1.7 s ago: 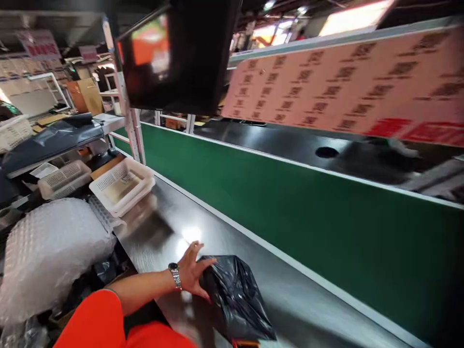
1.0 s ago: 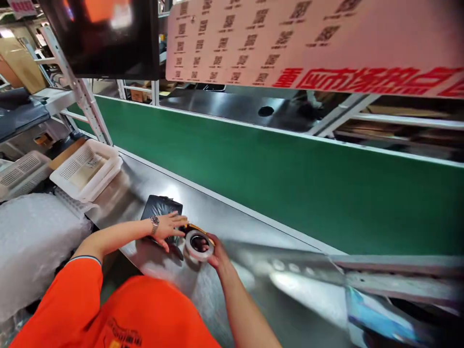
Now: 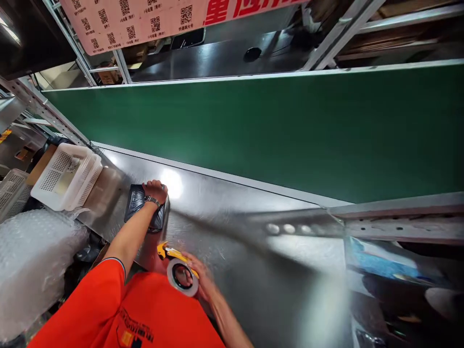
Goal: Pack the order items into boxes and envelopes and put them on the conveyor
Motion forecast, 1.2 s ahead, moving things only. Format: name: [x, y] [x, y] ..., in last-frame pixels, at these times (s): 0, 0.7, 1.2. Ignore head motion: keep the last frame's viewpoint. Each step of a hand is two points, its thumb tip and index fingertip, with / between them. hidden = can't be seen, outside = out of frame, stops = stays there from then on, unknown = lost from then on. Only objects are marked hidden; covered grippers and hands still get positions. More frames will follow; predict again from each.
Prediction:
black plastic-wrapped parcel: [145, 208] [147, 217] [145, 219]
yellow tape dispenser with tape roll: [180, 272] [210, 282] [172, 258]
left hand: [166, 187]/[162, 187] [177, 206]/[173, 196] [152, 219]/[152, 227]
right hand: [185, 257]/[179, 251] [212, 277]/[209, 262] [174, 272]/[174, 255]

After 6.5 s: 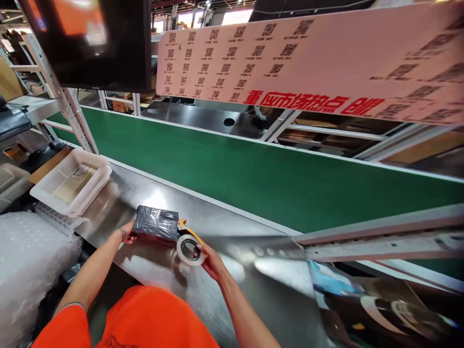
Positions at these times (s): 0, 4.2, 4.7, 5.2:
black plastic-wrapped parcel: [157, 225] hidden hidden [174, 218]
white shipping label: hidden [89, 184] [120, 207] [156, 250]
left hand: [141, 219]/[138, 229] [95, 184]/[93, 185] [117, 210]/[117, 206] [128, 249]/[129, 250]

